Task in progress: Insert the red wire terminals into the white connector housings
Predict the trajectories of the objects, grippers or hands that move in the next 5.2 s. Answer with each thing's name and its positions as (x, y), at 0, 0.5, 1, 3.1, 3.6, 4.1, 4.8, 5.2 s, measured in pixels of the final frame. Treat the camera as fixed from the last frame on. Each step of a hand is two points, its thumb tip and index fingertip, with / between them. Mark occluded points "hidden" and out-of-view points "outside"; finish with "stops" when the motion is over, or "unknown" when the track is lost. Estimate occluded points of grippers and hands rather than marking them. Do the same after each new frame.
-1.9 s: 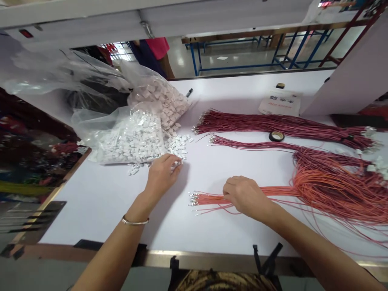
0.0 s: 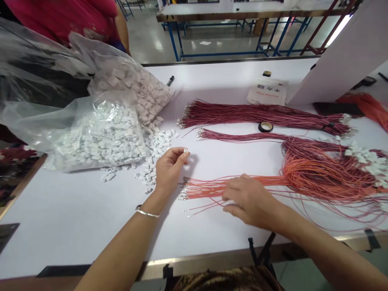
white connector housing: (186, 151) (187, 151) (186, 151) (185, 147) hidden hidden (203, 162) (197, 158)
orange-red wire: hidden (254, 198) (248, 201) hidden hidden (215, 153) (249, 167) (257, 169)
left hand: (189, 153)/(187, 152) (190, 154)/(187, 152) (190, 154)/(187, 152) (189, 149)/(190, 146) (202, 151)/(200, 145) (199, 155)/(198, 151) (206, 165)/(206, 163) (204, 161)/(201, 160)
right hand: (222, 203)/(226, 200) (210, 206)/(206, 208) (203, 211)/(192, 215) unknown

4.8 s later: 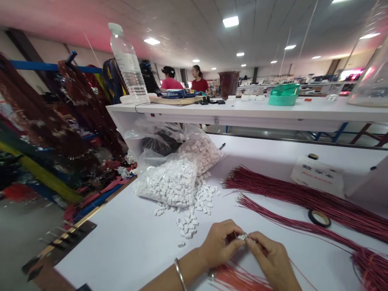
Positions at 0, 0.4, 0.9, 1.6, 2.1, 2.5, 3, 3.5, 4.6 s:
white connector housing: (242, 237) (236, 229) (238, 235) (240, 236) (242, 235) (240, 238) (241, 235) (242, 235) (235, 227)
orange-red wire: (300, 273) (314, 282) (314, 282) (314, 282) (313, 281) (313, 281) (314, 282) (314, 282) (310, 269)
left hand: (246, 242)/(245, 239) (243, 235)/(239, 232) (245, 241)/(241, 235) (246, 242)/(244, 236) (242, 237)/(247, 236) (244, 245)/(244, 239) (241, 236)/(247, 234) (242, 237)/(248, 234) (238, 230)/(237, 226)
right hand: (247, 242)/(246, 249) (252, 239)/(253, 246) (252, 241)/(252, 245) (252, 243)/(253, 249) (252, 242)/(253, 249) (252, 243)/(254, 250) (253, 243)/(255, 250) (252, 243)/(254, 251) (319, 212)/(304, 214)

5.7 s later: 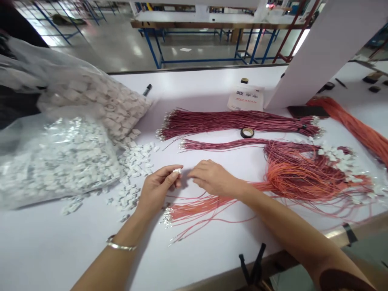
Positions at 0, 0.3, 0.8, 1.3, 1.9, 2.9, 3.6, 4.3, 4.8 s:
white connector housing: (177, 171) (176, 170) (178, 172) (180, 174) (181, 175) (183, 176) stops
orange-red wire: (187, 177) (189, 179) (242, 183) (240, 178) (242, 180) (242, 179) (241, 178) (238, 177) (236, 177)
left hand: (180, 172)/(182, 168) (178, 171)/(182, 167) (180, 174)/(184, 168) (181, 175)/(186, 170) (182, 175)/(187, 171) (185, 177)/(190, 173) (186, 177)/(185, 178) stops
right hand: (195, 181)/(189, 179) (197, 192)/(196, 191) (193, 179)/(189, 182) (191, 180)/(192, 183) (198, 174)/(199, 178) (196, 176)/(197, 182) (195, 177)/(196, 183) (193, 179)/(195, 186) (194, 177)/(195, 183)

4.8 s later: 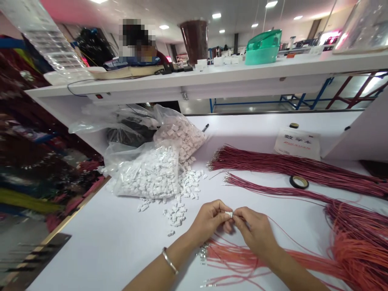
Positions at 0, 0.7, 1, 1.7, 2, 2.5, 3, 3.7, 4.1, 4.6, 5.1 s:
white connector housing: (229, 214) (229, 214) (228, 214) (231, 217) (228, 215) (228, 212) (228, 213) (228, 213) (230, 214) (223, 204) (224, 206)
orange-red wire: (286, 234) (290, 240) (288, 238) (288, 240) (289, 242) (290, 236) (288, 234) (286, 233) (285, 230) (245, 214) (267, 217)
left hand: (233, 215)/(230, 215) (233, 216)/(230, 215) (233, 215)/(229, 213) (235, 217)/(231, 216) (232, 214)/(229, 213) (232, 212)/(230, 214) (233, 213)/(231, 215) (232, 213)/(231, 214) (233, 214)/(232, 216) (226, 205)/(225, 205) (227, 207)/(225, 206)
right hand: (236, 216)/(235, 223) (237, 216)/(234, 220) (237, 217)/(235, 221) (238, 219)/(236, 225) (235, 215)/(234, 221) (237, 216)/(234, 219) (239, 217)/(235, 222) (238, 216)/(235, 220) (238, 216)/(236, 223) (246, 205)/(243, 207) (256, 190)/(255, 194)

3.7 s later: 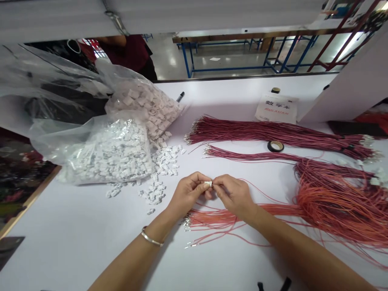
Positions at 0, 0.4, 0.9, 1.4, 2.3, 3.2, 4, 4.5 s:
white connector housing: (208, 184) (209, 184) (202, 176) (204, 178) (205, 179) (208, 182) (209, 184) (211, 186)
orange-red wire: (262, 192) (260, 191) (225, 182) (245, 182) (269, 198) (271, 197) (269, 196) (268, 195)
dark red wire: hidden hidden hidden (268, 158) (267, 168) stops
left hand: (212, 183)/(211, 185) (213, 184)/(212, 185) (205, 177)/(205, 177) (206, 178)/(205, 178) (208, 179)/(207, 179) (210, 182)/(209, 182) (212, 184)/(212, 185) (214, 185)/(213, 187)
right hand: (218, 185)/(215, 189) (218, 185)/(216, 191) (226, 174)/(223, 175) (236, 159)/(236, 162) (220, 179)/(218, 182) (221, 183)/(221, 187) (221, 185)/(220, 190) (219, 186)/(219, 191)

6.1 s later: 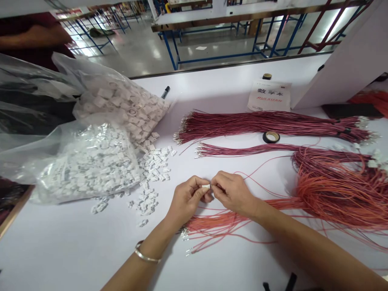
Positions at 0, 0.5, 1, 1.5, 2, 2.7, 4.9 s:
left hand: (211, 187)/(209, 189) (210, 186)/(209, 188) (211, 187)/(210, 190) (210, 188)/(209, 189) (208, 187)/(207, 187) (209, 189)/(209, 191) (204, 180)/(203, 173)

